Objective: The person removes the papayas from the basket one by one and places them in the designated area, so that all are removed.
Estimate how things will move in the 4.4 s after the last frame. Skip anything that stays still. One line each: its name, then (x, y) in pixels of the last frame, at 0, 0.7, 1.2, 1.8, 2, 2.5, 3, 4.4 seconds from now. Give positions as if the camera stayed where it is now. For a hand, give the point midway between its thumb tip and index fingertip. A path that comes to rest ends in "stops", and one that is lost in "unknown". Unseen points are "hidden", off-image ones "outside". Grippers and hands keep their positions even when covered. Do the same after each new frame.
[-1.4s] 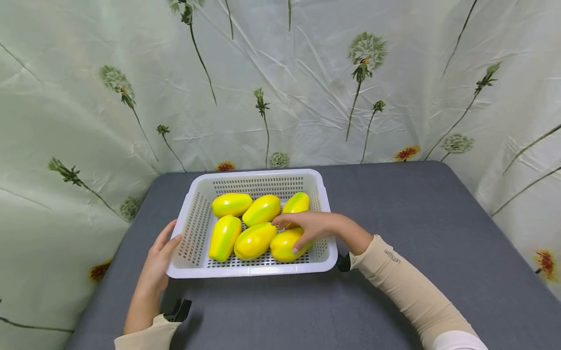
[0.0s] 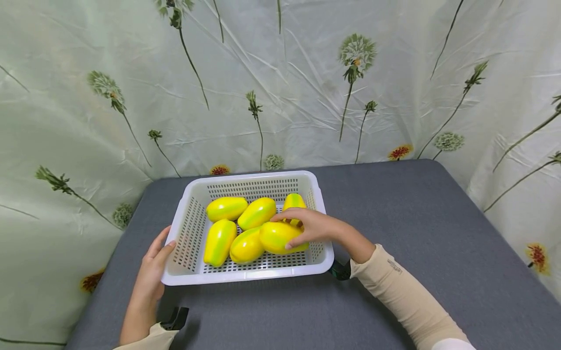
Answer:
yellow-green papaya: (283, 237) (310, 207) (342, 198) (346, 210) stops
yellow-green papaya: (295, 205) (295, 205) (295, 205) (295, 205) (295, 205) (295, 205) (295, 205) (290, 219)
right hand: (276, 235) (310, 206) (339, 191) (342, 202) (341, 203) (342, 200) (324, 192) (273, 217)

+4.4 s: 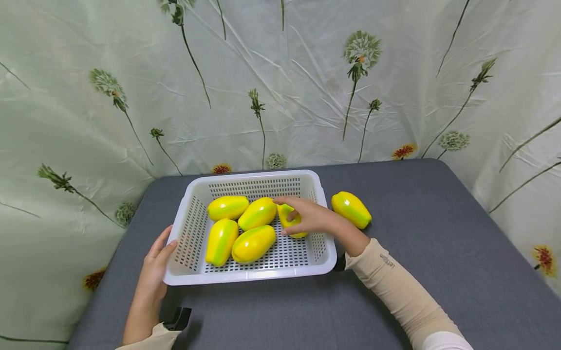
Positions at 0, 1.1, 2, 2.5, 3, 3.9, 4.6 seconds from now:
yellow-green papaya: (293, 220) (292, 224) (286, 211) (318, 199) (367, 195) (381, 209) (378, 210)
right hand: (275, 216) (281, 226) (284, 210) (322, 201) (371, 196) (383, 208) (383, 196)

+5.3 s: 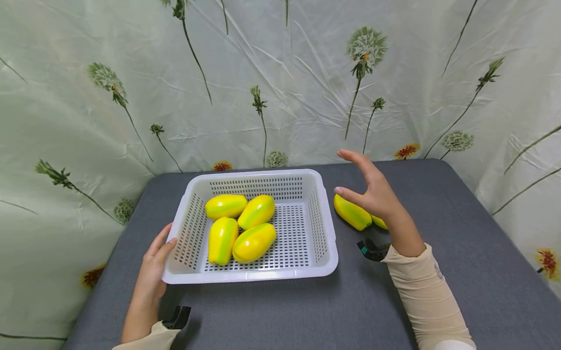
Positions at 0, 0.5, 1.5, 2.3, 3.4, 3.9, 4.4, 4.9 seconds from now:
yellow-green papaya: (254, 243) (254, 243) (254, 243) (254, 246) (256, 210) (292, 192) (347, 182) (397, 184)
right hand: (336, 173) (275, 181) (247, 235) (253, 240) (260, 207) (297, 192) (353, 182) (401, 184)

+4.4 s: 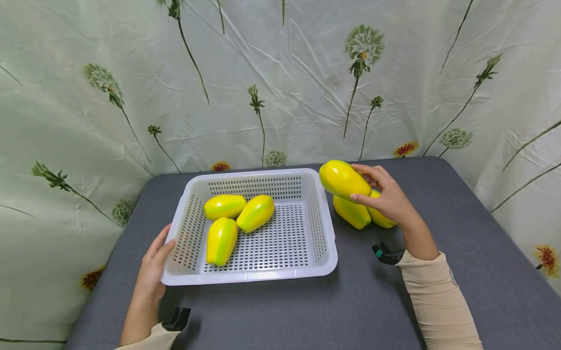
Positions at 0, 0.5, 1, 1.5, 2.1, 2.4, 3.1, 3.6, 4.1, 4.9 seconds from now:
yellow-green papaya: (345, 181) (395, 183) (409, 200) (407, 204) stops
right hand: (351, 181) (400, 182) (414, 199) (412, 202) (415, 193) (413, 187) (375, 159) (309, 154) (257, 173) (247, 207)

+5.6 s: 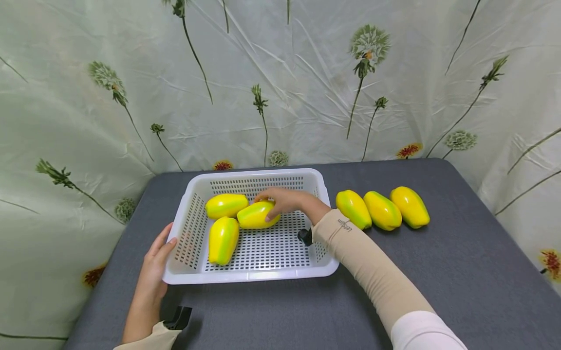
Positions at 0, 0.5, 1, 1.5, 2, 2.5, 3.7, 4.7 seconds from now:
yellow-green papaya: (259, 215) (254, 201) (260, 189) (271, 185) (293, 181) (328, 191) (362, 245) (352, 242)
right hand: (256, 212) (253, 198) (262, 186) (275, 182) (300, 181) (334, 194) (365, 246) (364, 225)

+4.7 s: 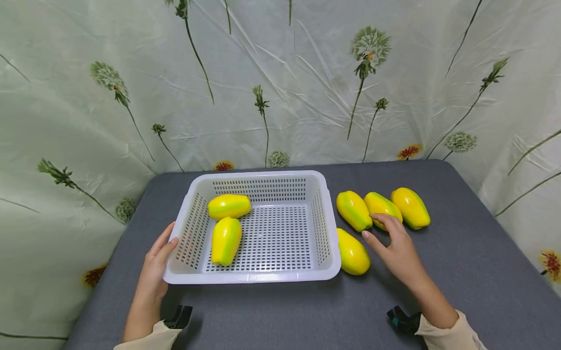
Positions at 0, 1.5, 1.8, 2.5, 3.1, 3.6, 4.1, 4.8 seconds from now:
yellow-green papaya: (226, 241) (226, 241) (226, 241) (223, 244) (220, 245) (223, 227) (224, 212) (249, 198)
right hand: (366, 226) (244, 194) (224, 214) (224, 238) (222, 241) (226, 223) (229, 208) (258, 197)

